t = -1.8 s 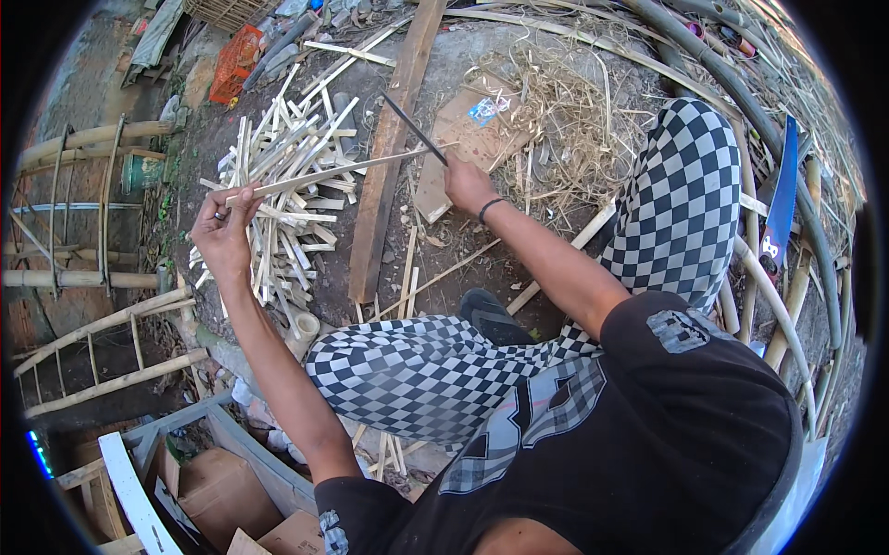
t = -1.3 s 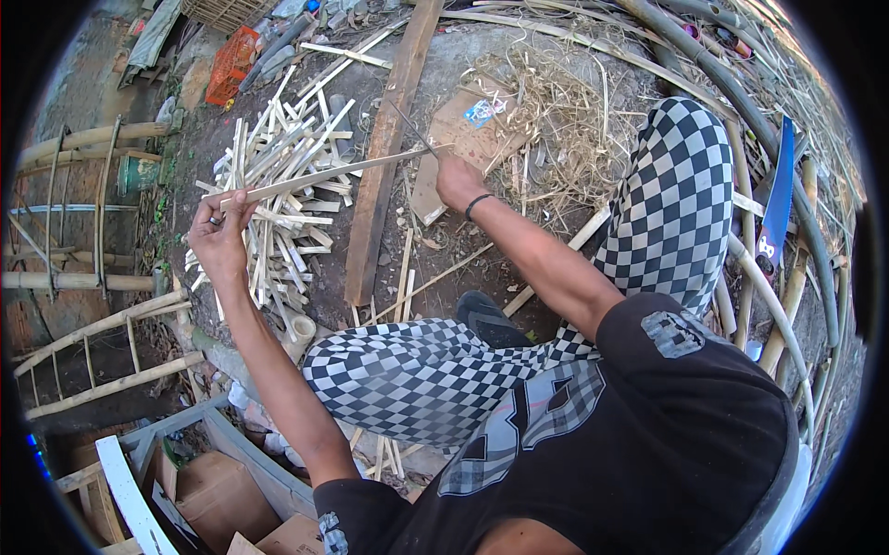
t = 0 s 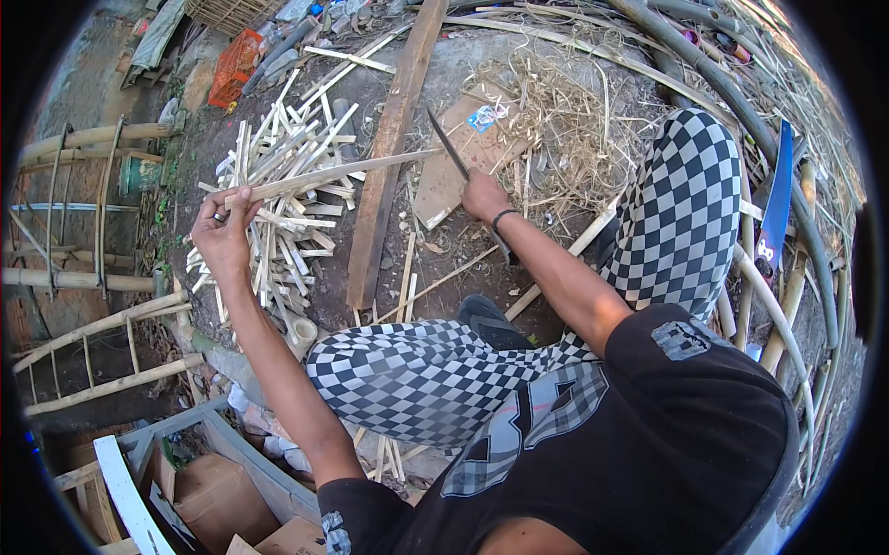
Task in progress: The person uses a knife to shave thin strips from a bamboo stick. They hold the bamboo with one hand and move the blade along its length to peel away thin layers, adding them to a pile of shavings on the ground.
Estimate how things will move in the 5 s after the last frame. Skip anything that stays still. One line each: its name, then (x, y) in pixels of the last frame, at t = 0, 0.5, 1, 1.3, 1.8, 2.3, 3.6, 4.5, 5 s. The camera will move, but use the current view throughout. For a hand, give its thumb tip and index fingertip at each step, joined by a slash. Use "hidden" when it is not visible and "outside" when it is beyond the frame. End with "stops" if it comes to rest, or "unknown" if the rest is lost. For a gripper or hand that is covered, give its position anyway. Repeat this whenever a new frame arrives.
flat bamboo strip: (326, 173) (333, 174) (337, 176) (338, 176) (338, 170) (326, 173) (322, 168) (333, 170) (354, 172)
long-bladed knife: (454, 155) (394, 149) (404, 163) (429, 147) (433, 159) (440, 157) (428, 150) (358, 151) (377, 166)
left hand: (243, 185)/(243, 187) (251, 191)/(248, 189) (256, 189)/(253, 189) (254, 193)/(251, 192) (259, 184)/(256, 182) (246, 179)/(245, 183) (252, 179)/(245, 156) (274, 160)/(270, 151) (268, 146)/(282, 122)
right hand: (469, 184)/(474, 178) (424, 173)/(427, 169) (442, 185)/(436, 179) (459, 174)/(455, 168) (459, 180)/(453, 171) (467, 187)/(467, 179) (447, 175)/(452, 169) (390, 184)/(398, 181) (406, 199)/(410, 193)

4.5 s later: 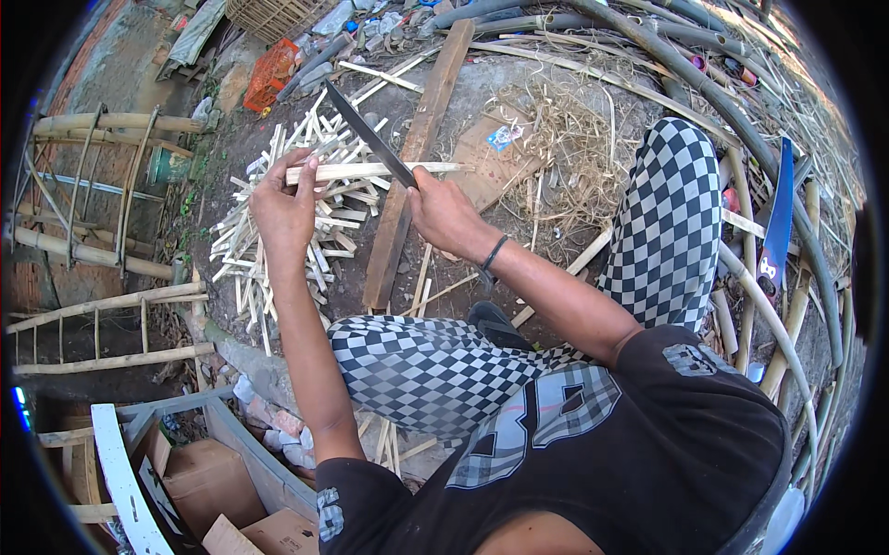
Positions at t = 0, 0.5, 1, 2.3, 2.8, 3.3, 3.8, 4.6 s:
flat bamboo strip: (364, 169) (381, 171) (382, 157) (382, 192) (448, 168) (377, 193) (387, 166) (387, 179)
long-bladed knife: (386, 155) (402, 171) (431, 161) (402, 165) (416, 111) (464, 113) (402, 132) (396, 133)
left hand: (314, 155)/(311, 147) (310, 141)/(324, 123) (275, 106)/(305, 132) (266, 242)/(311, 240) (348, 187)/(375, 199) (255, 213)/(295, 231) (281, 189)/(326, 200) (284, 207)/(330, 216)
right hand: (412, 187)/(419, 185) (425, 202)/(428, 197) (455, 192)/(460, 191) (450, 201)/(458, 194) (466, 156)/(471, 143) (492, 149)/(499, 145) (464, 187)/(470, 181) (456, 186)/(464, 179)

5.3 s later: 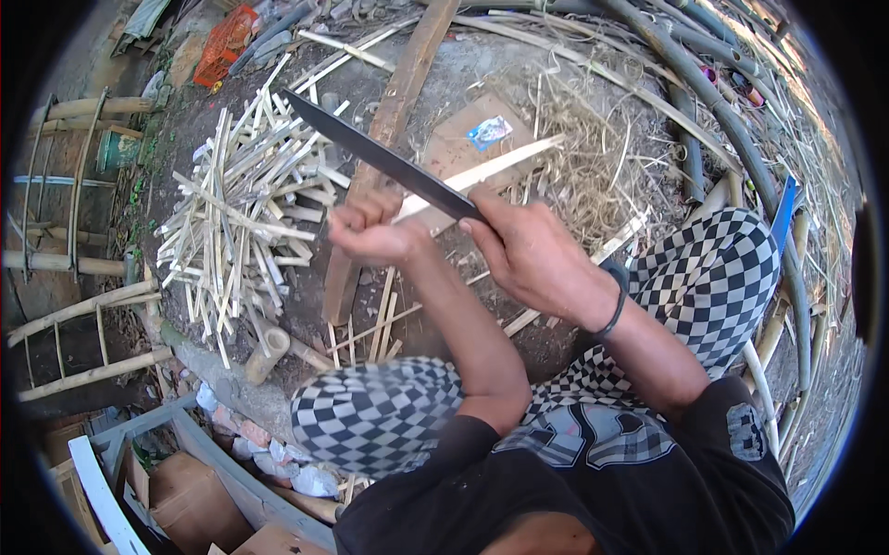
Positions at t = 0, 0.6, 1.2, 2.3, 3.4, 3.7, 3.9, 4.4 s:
flat bamboo strip: (465, 179) (383, 255) (392, 230) (394, 243) (425, 289) (436, 283) (440, 266) (447, 266)
long-bladed knife: (400, 169) (451, 150) (414, 174) (424, 190) (409, 231) (412, 229) (375, 247) (346, 251)
left hand: (307, 206)/(347, 225) (209, 293)/(272, 311) (233, 297)/(298, 291) (228, 254)/(282, 285) (274, 362)/(333, 361) (290, 354)/(344, 358) (275, 356)/(331, 360) (278, 350)/(338, 366)
right hand: (476, 223)/(483, 214) (506, 209)/(514, 209) (486, 224)/(495, 216) (488, 240)/(494, 233) (456, 275)/(458, 263) (458, 272)/(462, 262) (448, 294)/(451, 278) (448, 301)/(446, 281)

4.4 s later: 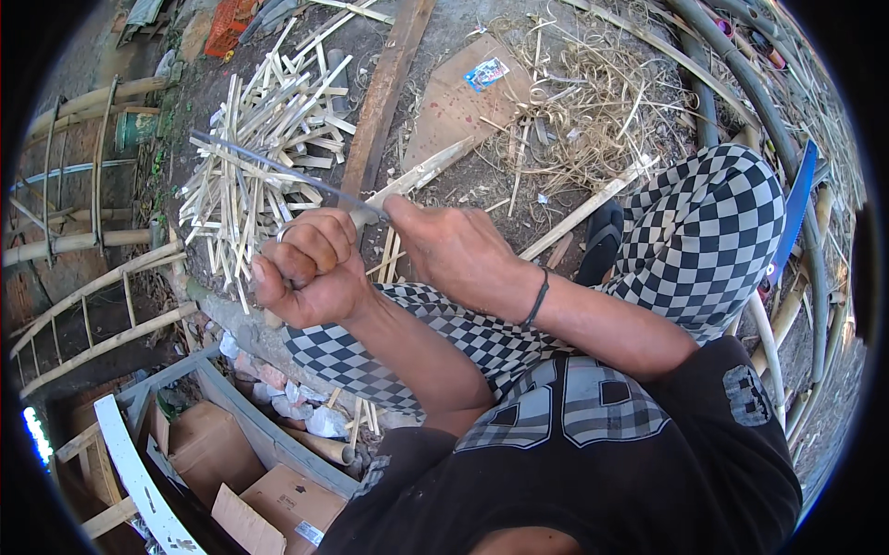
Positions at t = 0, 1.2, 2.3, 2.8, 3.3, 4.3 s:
flat bamboo strip: (396, 189) (382, 196) (382, 200) (385, 194) (386, 195) (350, 192)
long-bladed knife: (320, 185) (404, 150) (468, 140) (426, 134) (419, 134) (462, 141)
left hand: (242, 262)/(299, 281) (244, 251)/(292, 278) (234, 256)/(283, 276) (241, 249)/(286, 270) (245, 249)/(287, 271) (217, 247)/(262, 262)
right hand: (416, 228)/(414, 209) (455, 188)/(447, 175) (502, 177)/(496, 164) (472, 177)/(466, 163) (483, 176)/(474, 163) (489, 165)/(490, 156)

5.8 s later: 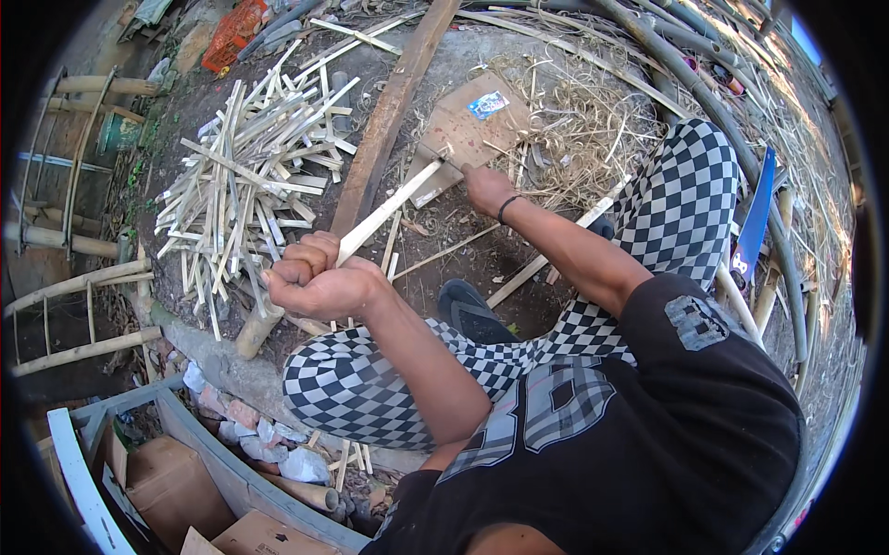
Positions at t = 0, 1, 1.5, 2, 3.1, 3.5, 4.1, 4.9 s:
flat bamboo strip: (375, 219) (381, 212) (378, 216) (358, 208) (483, 71) (475, 20) (445, 21) (363, 130)
long-bladed knife: (450, 161) (466, 159) (470, 161) (496, 71) outside outside outside (490, 119)
left hand: (262, 268)/(305, 283) (268, 252)/(316, 270) (268, 248)/(315, 266) (201, 366)/(247, 367) (485, 30)/(502, 40) (478, 30)/(474, 28) (450, 70)/(439, 37) (403, 110)/(405, 125)
right hand: (473, 176)/(467, 169) (483, 179)/(488, 177) (479, 180)/(484, 178) (482, 65)/(482, 85) outside/(500, 4) outside outside (488, 127)/(485, 127)

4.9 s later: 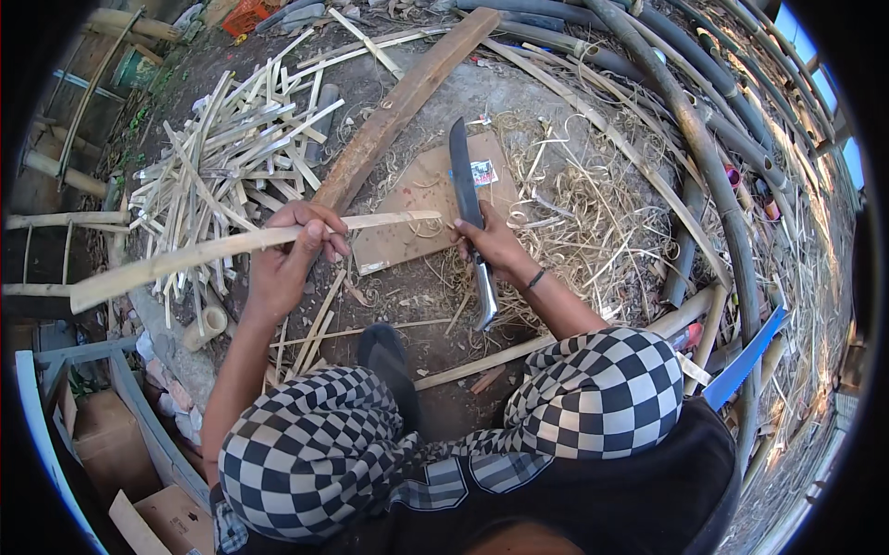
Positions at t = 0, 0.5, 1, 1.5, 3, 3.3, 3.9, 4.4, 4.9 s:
flat bamboo strip: (271, 237) (320, 303) (322, 304) (325, 302) (326, 299) (321, 302) (316, 305) stops
long-bladed knife: (468, 198) (444, 203) (429, 214) (435, 218) (418, 200) (439, 215) (465, 237) (461, 228) (468, 240)
left hand: (320, 219)/(328, 228) (367, 267)/(368, 275) (370, 268)/(369, 275) (370, 267)/(369, 274) (368, 260)/(372, 269) (365, 261)/(370, 270) (361, 255)/(372, 263) stops
right hand: (460, 211)/(461, 204) (474, 241)/(480, 237) (471, 258)/(474, 249) (481, 252)/(481, 242) (473, 243)/(473, 234) (492, 251)/(491, 241) (511, 267)/(513, 256) stops

